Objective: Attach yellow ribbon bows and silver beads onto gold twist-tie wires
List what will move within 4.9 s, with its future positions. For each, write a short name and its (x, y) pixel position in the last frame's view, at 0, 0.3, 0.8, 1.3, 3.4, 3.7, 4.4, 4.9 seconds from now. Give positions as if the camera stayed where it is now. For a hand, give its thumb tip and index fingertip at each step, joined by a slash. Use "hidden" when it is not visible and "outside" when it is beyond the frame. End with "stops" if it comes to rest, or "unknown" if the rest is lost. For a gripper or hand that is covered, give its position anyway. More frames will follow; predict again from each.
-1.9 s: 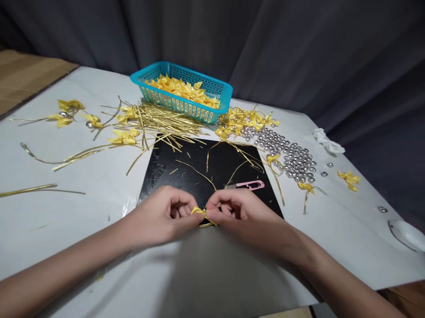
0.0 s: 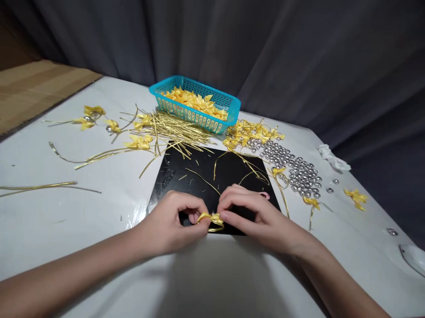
yellow ribbon bow with gold loop: (211, 218) (211, 212) (210, 217) (208, 220) (186, 165) (188, 169) (197, 176) (206, 188)
thin gold thread: hidden hidden hidden hidden hidden hidden (217, 225) (213, 212)
left hand: (205, 221)/(202, 232) (209, 215)/(204, 228) (213, 222)/(204, 233) (210, 228)/(203, 236) (183, 163)/(183, 173) (186, 168)/(186, 177) (195, 175)/(195, 185) (200, 187)/(200, 197)
right hand: (216, 213)/(216, 222) (214, 213)/(214, 214) (215, 216)/(215, 220) (214, 222)/(210, 228) unknown

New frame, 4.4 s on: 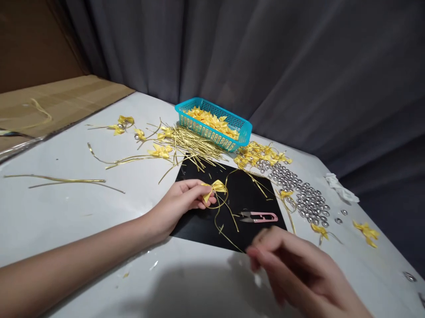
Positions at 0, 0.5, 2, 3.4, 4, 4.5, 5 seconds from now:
yellow ribbon bow with gold loop: (214, 189) (223, 202) (224, 205) (224, 209) stops
thin gold thread: (229, 238) (227, 225) (223, 230) stops
left hand: (212, 188)/(211, 197) (217, 200)/(217, 209) (219, 205)/(217, 213) (220, 208)/(215, 218) stops
right hand: (256, 255)/(251, 269) (238, 225)/(230, 229) (237, 226)/(234, 234) (240, 226)/(233, 234) (243, 224)/(235, 232) (242, 226)/(234, 236) (241, 227)/(232, 233)

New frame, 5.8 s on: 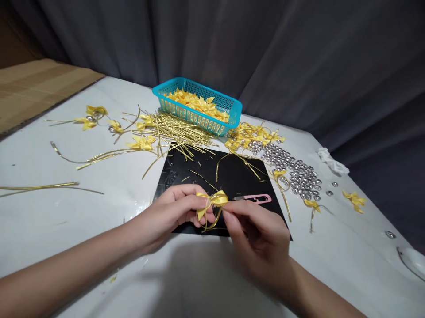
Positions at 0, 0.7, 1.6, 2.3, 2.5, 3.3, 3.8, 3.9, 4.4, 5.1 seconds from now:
left hand: (210, 203)/(206, 212) (207, 209)/(204, 218) (207, 201)/(204, 214) (207, 201)/(204, 211) (207, 200)/(204, 210) (209, 200)/(206, 210) (211, 203)/(209, 213) (211, 204)/(209, 214) (210, 207)/(209, 218) (209, 208)/(208, 223)
right hand: (226, 216)/(219, 221) (222, 219)/(212, 224) (216, 213)/(210, 210) (220, 212)/(212, 214) (222, 213)/(213, 215) (225, 213)/(215, 215) (223, 216)/(212, 216) (222, 217)/(211, 217) (219, 218)/(212, 219) (216, 220)/(209, 228)

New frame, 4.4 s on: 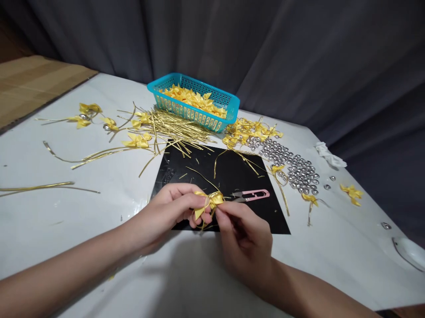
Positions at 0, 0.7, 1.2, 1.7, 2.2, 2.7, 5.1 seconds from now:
left hand: (207, 202)/(207, 213) (207, 203)/(206, 218) (210, 213)/(205, 227) (208, 200)/(206, 213) (207, 203)/(200, 218) (209, 209)/(199, 220) (208, 205)/(201, 216)
right hand: (217, 214)/(210, 214) (214, 215)/(207, 224) (218, 220)/(208, 226) (216, 215)/(210, 214) (213, 210)/(204, 216) (210, 202)/(207, 204) unknown

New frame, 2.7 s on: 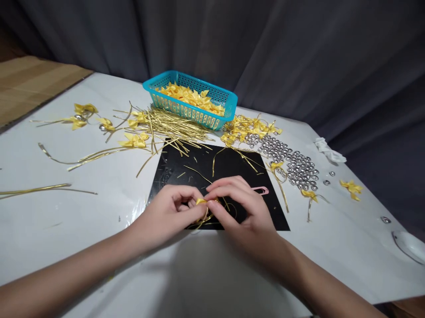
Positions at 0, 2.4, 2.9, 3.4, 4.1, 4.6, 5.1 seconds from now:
yellow ribbon bow with gold loop: (202, 202) (208, 200) (208, 201) (211, 199) (209, 198) stops
thin gold thread: (203, 221) hidden hidden (259, 218) (217, 203) (216, 202) (213, 202)
left hand: (207, 208)/(197, 219) (207, 204)/(200, 215) (206, 203)/(200, 215) (211, 201)/(205, 215) (207, 198)/(205, 215) (208, 205)/(206, 214) (203, 202)/(205, 215)

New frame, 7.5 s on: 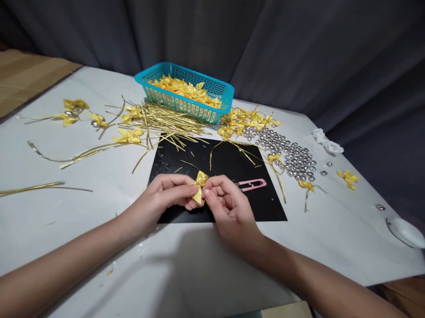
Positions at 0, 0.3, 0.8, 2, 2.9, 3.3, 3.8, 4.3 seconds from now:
thin gold thread: (203, 190) (206, 191) (205, 191) (202, 193) (204, 190) (212, 186) (215, 197) (219, 212)
left hand: (199, 189)/(198, 202) (202, 191)/(201, 206) (200, 193)/(201, 209) (196, 191)/(197, 211) (199, 194)/(198, 215) (201, 194)/(201, 214) (198, 187)/(196, 203) (201, 189)/(199, 207)
right hand: (203, 191)/(202, 193) (203, 191)/(202, 196) (204, 193)/(200, 198) (203, 198)/(199, 200) (203, 192)/(205, 194) (215, 195)/(204, 196) unknown

